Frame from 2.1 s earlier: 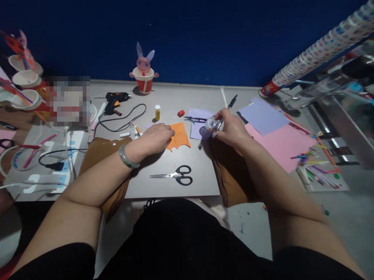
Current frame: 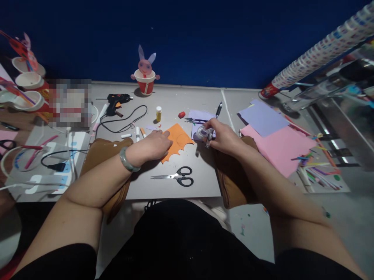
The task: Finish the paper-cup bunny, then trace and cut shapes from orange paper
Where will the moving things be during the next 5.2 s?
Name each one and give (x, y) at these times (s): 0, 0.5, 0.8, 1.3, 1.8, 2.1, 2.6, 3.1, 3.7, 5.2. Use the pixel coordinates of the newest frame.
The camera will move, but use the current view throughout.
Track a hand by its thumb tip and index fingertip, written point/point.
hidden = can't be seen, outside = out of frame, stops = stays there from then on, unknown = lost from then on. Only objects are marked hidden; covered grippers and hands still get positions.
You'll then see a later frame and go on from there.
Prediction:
orange paper sheet: (177, 141) (174, 144) (174, 143) (176, 143) (178, 146) (180, 148) (181, 145) (182, 144) (185, 146) (181, 148)
black pen: (214, 124) (194, 128) (192, 130) (203, 121) (222, 111) (230, 112) (185, 111) (185, 111) (193, 110) (191, 115)
small clear tape roll: (202, 135) (184, 136) (182, 136) (187, 124) (206, 117) (218, 120) stops
left hand: (167, 148)/(164, 149) (167, 149)/(165, 148) (166, 149)/(165, 148) (165, 152)/(167, 147) (172, 157)/(170, 150) (173, 160)/(169, 153) (173, 165)/(172, 147) (176, 165)/(175, 148) (176, 167)/(177, 150) (166, 144)/(163, 135)
right hand: (205, 139)/(205, 130) (183, 142)/(186, 132) (182, 142)/(185, 134) (185, 133)/(194, 124) (202, 121)/(211, 112) (214, 123)/(219, 115) (184, 120)/(176, 116) (186, 118)/(177, 116) (184, 119)/(184, 116) (182, 124)/(180, 120)

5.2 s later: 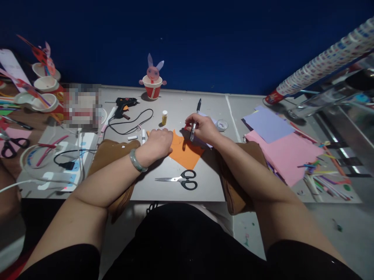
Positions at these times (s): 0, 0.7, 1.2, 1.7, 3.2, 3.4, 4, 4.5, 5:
orange paper sheet: (185, 152) (184, 151) (185, 153) (187, 149) (174, 123) (175, 125) (179, 128) (180, 135) (182, 136)
black pen: (196, 120) (198, 129) (185, 114) (204, 117) (197, 127) (197, 127) (197, 127) (197, 127) hidden
black-handled scissors: (180, 179) (180, 179) (180, 179) (180, 179) (248, 124) (243, 113) (202, 131) stops
small red cap: hidden (189, 134) (180, 119) (182, 118) hidden hidden hidden hidden hidden
left hand: (170, 147)/(168, 138) (169, 146)/(168, 141) (172, 152)/(167, 138) (176, 141)/(176, 138) (170, 108)/(169, 103) (172, 109)/(170, 104) (177, 112)/(174, 107) (182, 115)/(178, 114) (185, 118)/(179, 117)
right hand: (187, 128)/(185, 124) (188, 138)/(187, 134) (182, 118)/(177, 115) (199, 136)/(195, 128) (242, 128)/(253, 132) (224, 131)/(233, 127) (195, 151)/(198, 146) (197, 147)/(199, 146) (200, 145)/(201, 145)

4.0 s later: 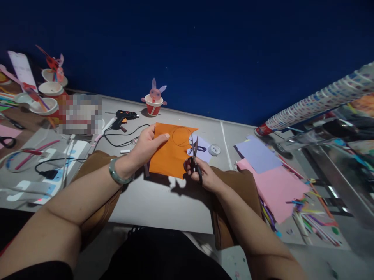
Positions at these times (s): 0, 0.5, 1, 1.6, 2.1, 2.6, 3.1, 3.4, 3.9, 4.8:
orange paper sheet: (172, 150) (172, 156) (173, 158) (174, 157) (174, 158) (173, 157) (172, 155) (170, 154) (170, 154) (174, 154)
left hand: (172, 135)/(170, 128) (176, 139)/(172, 135) (178, 142)/(173, 139) (178, 143)/(173, 139) (179, 142)/(174, 139) (179, 141)/(175, 138) (177, 138)/(175, 136) (176, 138)/(174, 136) (177, 139)/(176, 136) (178, 140)/(174, 136)
right hand: (185, 175)/(189, 169) (187, 172)/(190, 169) (190, 170)/(191, 168) stops

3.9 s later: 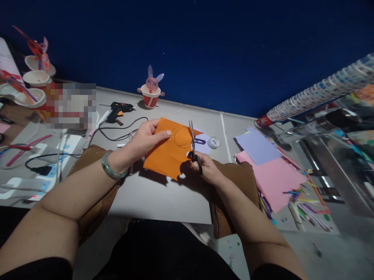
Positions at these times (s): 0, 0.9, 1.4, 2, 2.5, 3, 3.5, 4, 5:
orange paper sheet: (168, 148) (172, 147) (172, 150) (171, 150) (171, 149) (171, 148) (177, 153) (176, 152) (175, 148)
black-handled scissors: (193, 148) (194, 148) (194, 148) (195, 148) (194, 148) (194, 148) (196, 148) (197, 147) (212, 139)
left hand: (175, 131)/(174, 129) (177, 132)/(172, 129) (178, 136)/(170, 135) (178, 136)/(173, 133) (178, 135)/(174, 133) (178, 135)/(174, 133) (179, 142)/(170, 142) (180, 143)/(176, 141) (176, 140)/(175, 136)
right hand: (186, 162)/(191, 164) (187, 162)/(193, 163) (189, 162)/(193, 164) (189, 162)/(193, 164) (189, 163)/(193, 164) (189, 163)/(194, 164) (189, 162)/(194, 163) (190, 162)/(194, 163) (203, 143)/(200, 157)

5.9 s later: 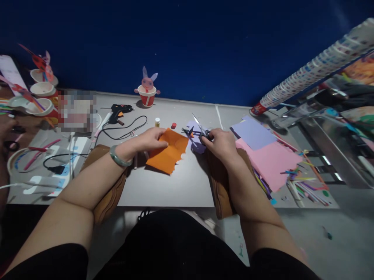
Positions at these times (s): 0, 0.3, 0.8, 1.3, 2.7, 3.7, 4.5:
orange paper sheet: (168, 152) (181, 142) (175, 159) (175, 126) (182, 145) (185, 153) (179, 153)
black-handled scissors: (204, 132) (207, 142) (212, 158) (212, 156) (214, 147) stops
left hand: (169, 147)/(173, 143) (167, 146)/(173, 149) (157, 156)/(162, 160) (172, 132)/(170, 128) (178, 150)/(180, 143) (173, 137)/(176, 137) (177, 145)/(174, 145)
right hand: (202, 136)/(207, 141) (209, 147)/(215, 152) (218, 162)/(222, 166) (215, 162)/(221, 165) (194, 152)/(196, 134) (196, 140)/(198, 141) (193, 131)/(187, 139)

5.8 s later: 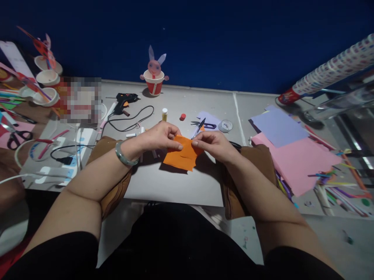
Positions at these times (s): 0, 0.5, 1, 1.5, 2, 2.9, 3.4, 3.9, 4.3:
orange paper sheet: (182, 154) (185, 153) (186, 153) (184, 156) (185, 161) (184, 148) (191, 139) (194, 136) (188, 123)
left hand: (184, 149)/(178, 145) (184, 152)/(178, 146) (185, 147)/(180, 144) (182, 146)/(180, 151) (183, 149)/(181, 153) (180, 137)/(178, 142) (183, 130)/(179, 133) (184, 135)/(178, 135) (179, 128)/(177, 122)
right hand: (190, 144)/(194, 146) (191, 138)/(195, 145) (190, 138)/(195, 145) (186, 145)/(188, 150) (184, 149)/(191, 154) (200, 139)/(203, 143) (203, 133)/(197, 130) (202, 131)/(201, 131) (207, 122)/(210, 126)

